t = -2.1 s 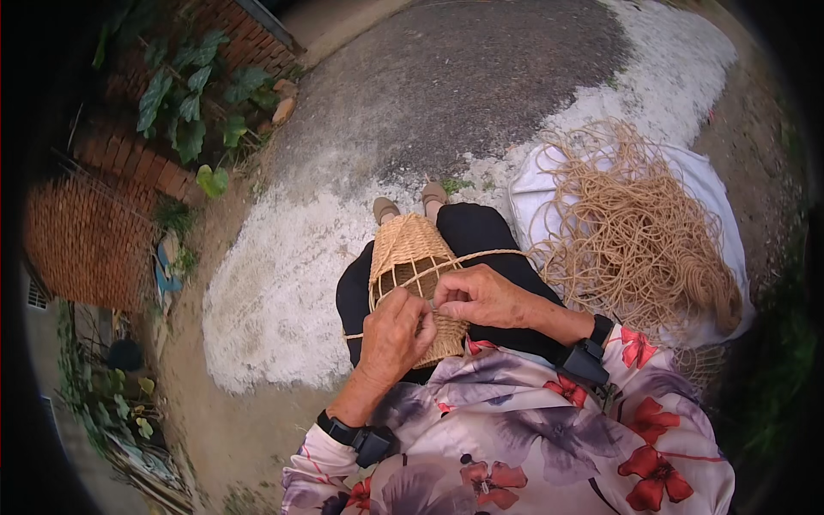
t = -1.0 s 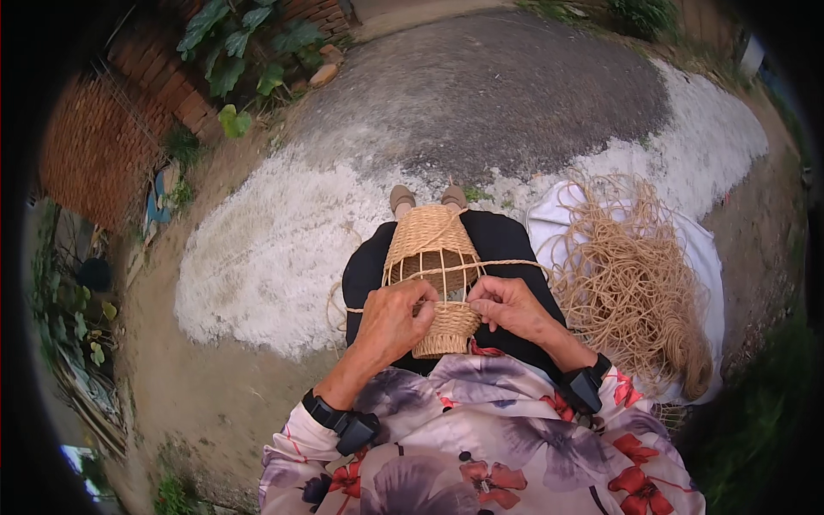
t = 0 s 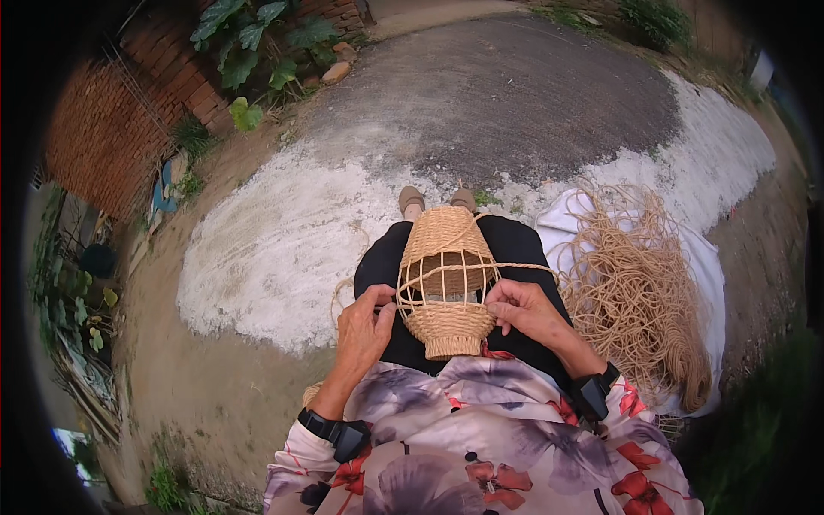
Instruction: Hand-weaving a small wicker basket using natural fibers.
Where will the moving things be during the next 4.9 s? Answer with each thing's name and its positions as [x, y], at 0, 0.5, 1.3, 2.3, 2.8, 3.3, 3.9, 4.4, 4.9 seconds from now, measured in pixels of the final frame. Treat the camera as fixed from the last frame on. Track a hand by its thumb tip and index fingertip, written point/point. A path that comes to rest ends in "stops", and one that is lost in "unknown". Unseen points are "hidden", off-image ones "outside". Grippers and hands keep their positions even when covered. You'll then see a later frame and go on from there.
left hand: [390, 304]/[389, 293] [391, 313]/[390, 308] [393, 318]/[405, 318] [386, 311]/[398, 315] [386, 308]/[397, 311] [384, 308]/[394, 311] stops
right hand: [490, 307]/[491, 312] [490, 309]/[491, 312] [484, 311]/[486, 315] [475, 317]/[467, 321] [475, 304]/[466, 305] [475, 309]/[468, 311] [482, 317]/[487, 310] stops

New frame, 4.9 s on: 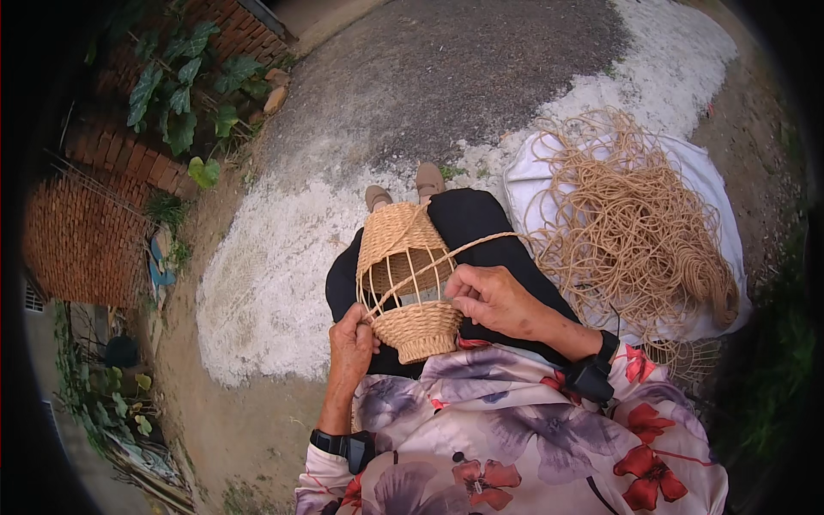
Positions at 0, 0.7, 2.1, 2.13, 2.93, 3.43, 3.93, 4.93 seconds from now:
long tan weaving cord: [445, 256] [446, 254] [448, 256] [448, 256] [439, 260] [440, 264] [408, 284] [396, 277]
left hand: [361, 324]/[371, 327] [358, 324]/[370, 325] [370, 319]/[382, 319] [371, 319]/[382, 317] [371, 314]/[382, 314] [377, 316]/[385, 309] [373, 305]/[377, 301] [389, 281]/[380, 274]
right hand: [456, 307]/[456, 301] [446, 292]/[434, 293] [454, 300]/[451, 303] [455, 301]/[452, 303] [454, 302]/[450, 293] [458, 299]/[464, 293] [434, 304]/[426, 299] [425, 320]/[406, 309]

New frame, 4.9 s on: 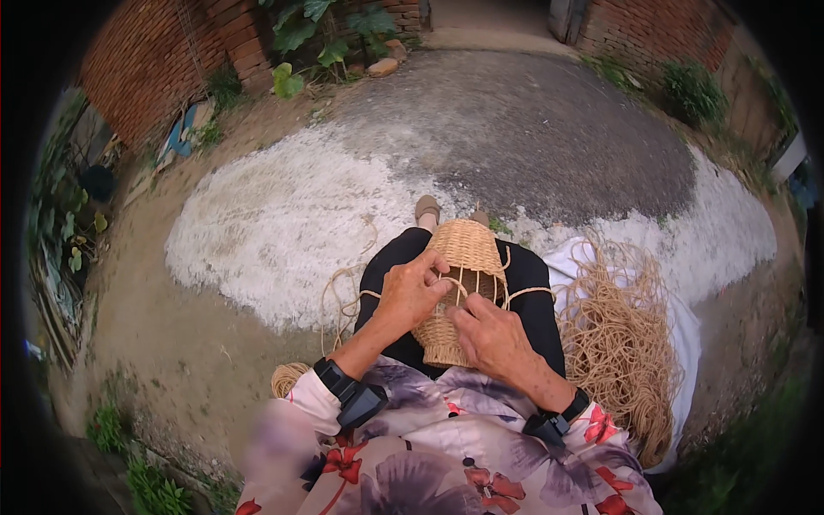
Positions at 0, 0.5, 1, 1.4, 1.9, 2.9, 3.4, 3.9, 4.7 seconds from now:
long tan weaving cord: [457, 285] [459, 300] [467, 313] [462, 312] [461, 317] [451, 288] [396, 264] [410, 301] [364, 284]
left hand: [444, 284]/[439, 274] [419, 303]/[428, 291] [420, 305]/[434, 301] [413, 298]/[414, 296] [415, 305]/[419, 299] [410, 285]/[415, 266] [326, 257]/[321, 249] [353, 290]/[346, 290] [276, 247]/[270, 250]
right hand: [463, 333]/[456, 315] [497, 281]/[499, 263] [460, 233]/[474, 215] [456, 233]/[466, 224] [456, 237]/[466, 222] [464, 238]/[476, 224] [463, 239]/[474, 224] [468, 239]/[479, 226] [473, 238]/[482, 225]

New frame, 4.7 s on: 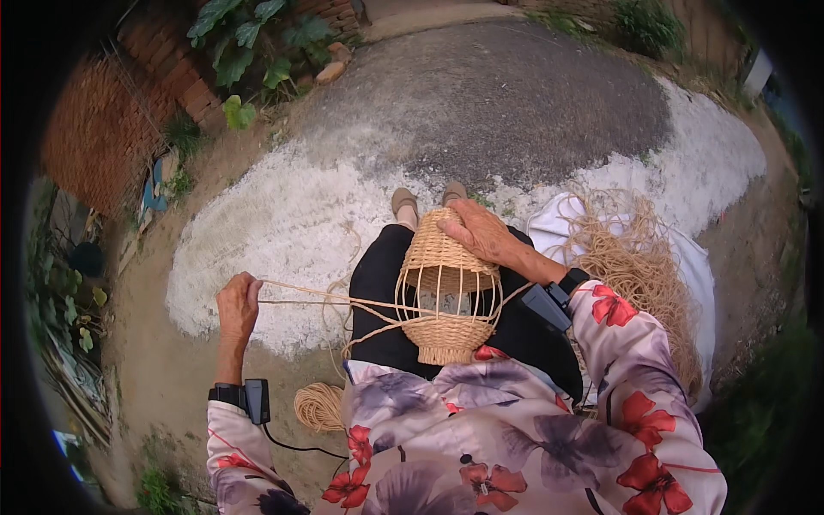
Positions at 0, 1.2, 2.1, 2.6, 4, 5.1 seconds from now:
long tan weaving cord: [348, 299] [392, 323] [400, 256] [410, 293] [478, 271] [435, 284]
left hand: [254, 288]/[250, 292] [407, 336]/[403, 337] [427, 277]/[423, 274] [398, 310]/[393, 304] [405, 301]/[404, 298] [414, 290]/[415, 283]
right hand: [439, 226]/[447, 209] [440, 223]/[446, 208] [442, 224]/[447, 207] [443, 223]/[447, 207] [626, 226]/[639, 245] [465, 278]/[467, 273]

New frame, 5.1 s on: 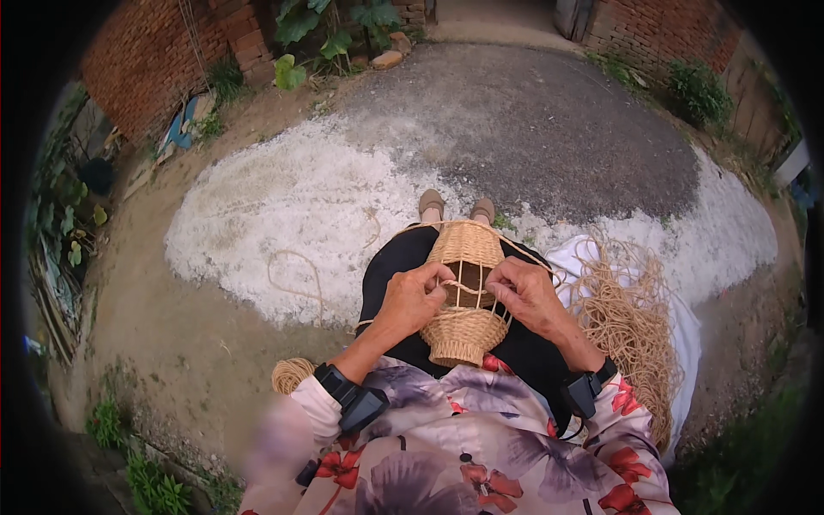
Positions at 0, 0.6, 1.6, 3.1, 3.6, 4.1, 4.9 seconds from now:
long tan weaving cord: [463, 287] [437, 295] [464, 293] [455, 271] [459, 288] [407, 304] [357, 337]
left hand: [441, 288]/[442, 281] [397, 299]/[401, 286] [413, 296]/[409, 289] [316, 280]/[309, 286] [385, 291]/[384, 277] [255, 311]/[250, 295] [188, 364]/[187, 372]
right hand: [495, 289]/[498, 285] [480, 290]/[490, 294] [523, 257]/[523, 251] [610, 237]/[605, 243] [598, 292]/[593, 310] [596, 299]/[592, 308] [588, 294]/[584, 299]

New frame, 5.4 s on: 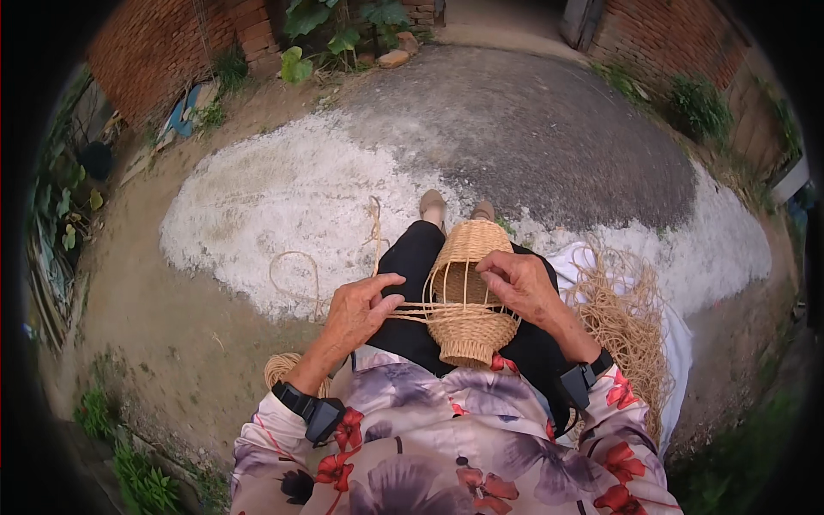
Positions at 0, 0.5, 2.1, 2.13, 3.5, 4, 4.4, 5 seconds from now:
small woven wicker basket: [472, 292] [480, 287] [476, 280] [474, 280] [477, 280] [471, 276] [469, 275] [463, 278]
long tan weaving cord: [412, 306] [314, 307] [350, 385] [342, 397] [462, 311] [491, 292] [535, 291] [515, 299]
left hand: [389, 299]/[389, 277] [261, 302]/[259, 280] [294, 428]/[300, 424] [282, 457]/[296, 457] [441, 287]/[444, 281] [457, 274]/[459, 266] [453, 277]/[456, 268] [371, 273]/[379, 264]
right hand: [492, 275]/[490, 268] [510, 273]/[508, 267] [517, 285]/[515, 288] [514, 285]/[512, 288] [520, 287]/[519, 288] [497, 314]/[500, 343] [613, 300]/[619, 298] [621, 339]/[626, 331]

